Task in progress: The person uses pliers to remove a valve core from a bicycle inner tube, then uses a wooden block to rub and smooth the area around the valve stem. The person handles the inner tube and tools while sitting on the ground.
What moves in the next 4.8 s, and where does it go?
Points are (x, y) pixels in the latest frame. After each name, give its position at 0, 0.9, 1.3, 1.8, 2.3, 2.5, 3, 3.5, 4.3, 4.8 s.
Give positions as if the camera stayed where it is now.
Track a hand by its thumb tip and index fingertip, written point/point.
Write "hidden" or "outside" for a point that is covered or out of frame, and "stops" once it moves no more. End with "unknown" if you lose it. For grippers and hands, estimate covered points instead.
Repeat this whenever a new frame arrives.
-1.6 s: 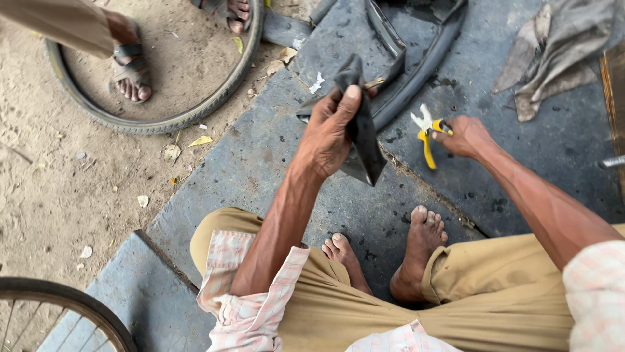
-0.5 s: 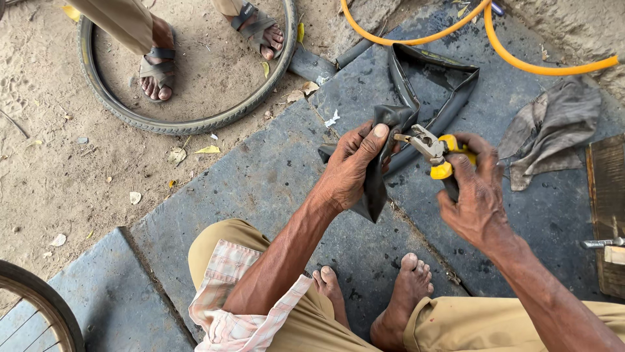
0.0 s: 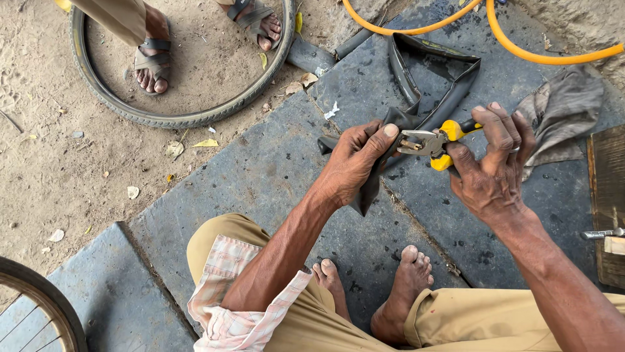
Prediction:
yellow-handled pliers: (444, 145) (437, 153) (428, 167) (424, 162) (424, 160) (422, 162) (429, 162) (447, 148) (436, 148) (433, 148)
left hand: (391, 128)/(397, 149) (398, 129)/(406, 147) (397, 126)/(396, 148) (382, 118)/(396, 131) (385, 120)/(388, 131) (394, 128)/(386, 132) (393, 127)/(390, 126) (382, 120)/(389, 143) (393, 122)/(375, 145) (389, 120)/(373, 139)
right hand: (452, 148)/(450, 145) (443, 154)/(444, 154) (420, 182)/(429, 164) (422, 191)/(421, 156) (421, 192)/(427, 163) (414, 195)/(422, 160) (430, 179)/(438, 159) (444, 163)/(449, 150) (446, 157)/(435, 135) (448, 157)/(435, 137)

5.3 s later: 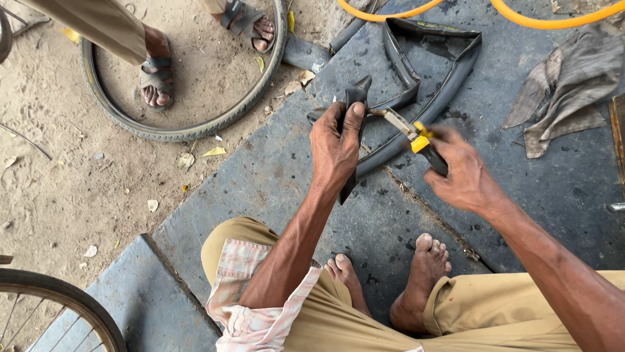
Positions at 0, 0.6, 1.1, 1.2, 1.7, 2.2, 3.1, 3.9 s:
black bicycle inner tube: (402, 98) (405, 98) (405, 99) (405, 100) (407, 100) (404, 102) (394, 102) (393, 107)
yellow-handled pliers: (418, 139) (423, 152) (424, 149) (424, 149) (420, 157) (418, 158) (444, 135) (435, 144)
left hand: (362, 105)/(360, 123) (383, 126)/(373, 112) (384, 130)/(376, 120) (385, 130)/(376, 122) (385, 125)/(373, 130) (382, 122)/(367, 129) (373, 117)/(365, 125) (384, 138)/(373, 143)
right hand: (430, 168)/(416, 139) (445, 195)/(413, 167) (444, 187)/(435, 152) (444, 187)/(436, 151) (436, 190)/(431, 165) (431, 190)/(433, 188) (465, 160)/(453, 139) (449, 144)/(446, 127)

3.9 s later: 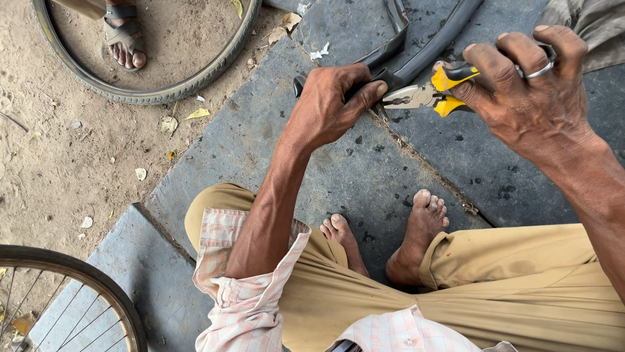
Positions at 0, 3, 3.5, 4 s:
black bicycle inner tube: (393, 49) (385, 65) (358, 67) (398, 35)
yellow-handled pliers: (442, 92) hidden (467, 83) (446, 87)
left hand: (383, 88)/(371, 95) (397, 77)/(396, 96) (285, 45)/(301, 56) (364, 52)/(355, 74)

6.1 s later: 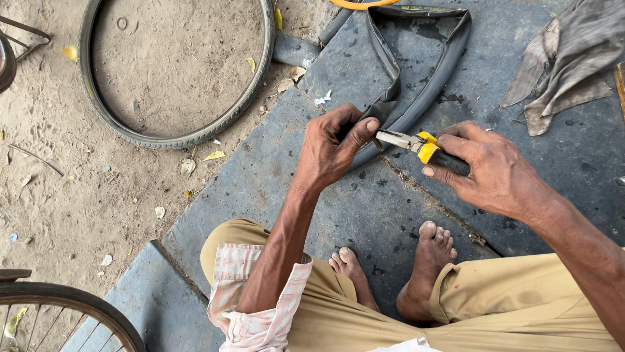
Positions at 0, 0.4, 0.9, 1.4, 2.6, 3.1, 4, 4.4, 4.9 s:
black bicycle inner tube: (389, 100) (389, 94) (388, 95) (366, 106) (354, 99) (390, 117) (408, 104) (398, 89) (405, 83)
yellow-handled pliers: (427, 148) (422, 152) (419, 153) (448, 148) (421, 182) (425, 169) stops
wooden toolbox with tools: (620, 93) (620, 93) (620, 93) (620, 93) (620, 93) (620, 93) (620, 93) (620, 93) outside
left hand: (377, 125)/(366, 132) (382, 130)/(367, 136) (374, 122)/(363, 136) (319, 97)/(321, 117) (311, 85)/(303, 55) (411, 157)/(403, 122) (389, 158)/(392, 151) (380, 144)/(381, 141) (394, 133)/(393, 130)
right hand: (427, 176)/(432, 145) (421, 182)/(432, 155) (422, 180)/(431, 154) (444, 176)/(457, 153) (409, 169)/(406, 155) (422, 114)/(406, 125) (414, 99)/(415, 85) (459, 88)/(473, 48) (619, 111)/outside

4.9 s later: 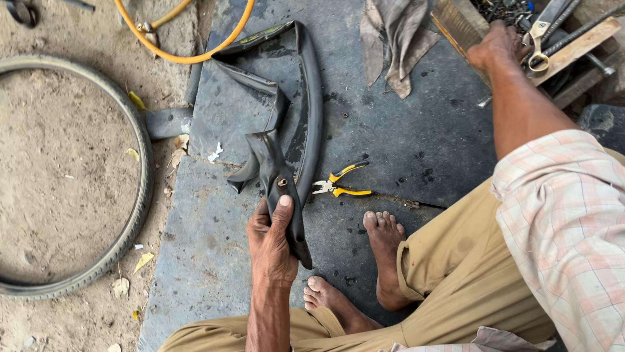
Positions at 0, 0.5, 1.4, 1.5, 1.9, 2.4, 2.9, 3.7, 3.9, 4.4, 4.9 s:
black bicycle inner tube: (271, 147) (278, 156) (281, 157) (278, 159) (280, 154) (275, 133) (273, 139) (279, 147) (282, 154) (284, 160) (281, 162)
wooden toolbox with tools: (522, 39) (465, 75) (413, 101) (411, 99) (423, 101) stops
thin metal valve tool: hidden hidden hidden hidden hidden hidden hidden (341, 200) (360, 166) (337, 188) (329, 206)
left hand: (286, 198)/(288, 189) (294, 203)/(297, 195) (302, 203)/(302, 191) (302, 205)/(303, 193) (301, 210)/(304, 198) (292, 198)/(298, 192) (295, 198)/(299, 191) (301, 201)/(300, 186) stops
right hand: (473, 56)/(493, 27) (411, 88)/(415, 80) (472, 128)/(488, 121) (470, 128)/(482, 115) (437, 55)/(425, 50) (420, 56)/(399, 48) outside (344, 195)/(339, 194) (346, 178)/(361, 174) (334, 197)/(335, 183) (326, 209)/(322, 196)

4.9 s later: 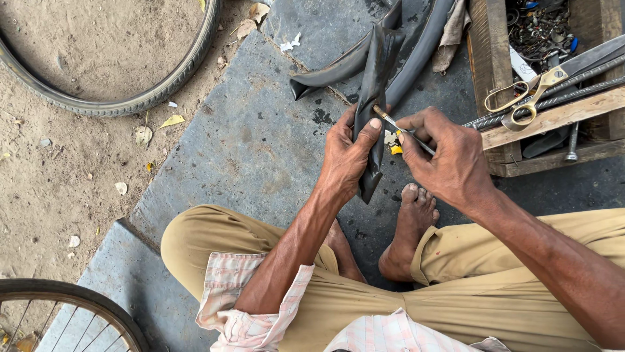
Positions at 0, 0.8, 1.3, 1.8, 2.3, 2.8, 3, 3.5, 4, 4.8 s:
thin metal valve tool: (410, 137) (413, 129) (416, 129) (407, 130) (409, 131) (404, 130) (413, 103) (394, 103) (389, 113) (396, 104)
left hand: (379, 121)/(378, 103) (377, 120)/(373, 101) (379, 118)/(377, 100) (380, 115)/(383, 98) (371, 111)/(374, 96) (371, 114)/(378, 107) (376, 120)/(382, 108) (377, 121)/(386, 119) (381, 128)/(392, 130) (382, 126)/(378, 127)
right hand: (405, 138)/(409, 124) (407, 132)/(409, 118) (407, 128)/(411, 119) (402, 134)/(405, 120) (403, 134)/(406, 123) (401, 131)/(400, 123) (397, 116)/(395, 105) (390, 129)/(398, 123) (392, 130)/(398, 125) (391, 129)/(395, 130)

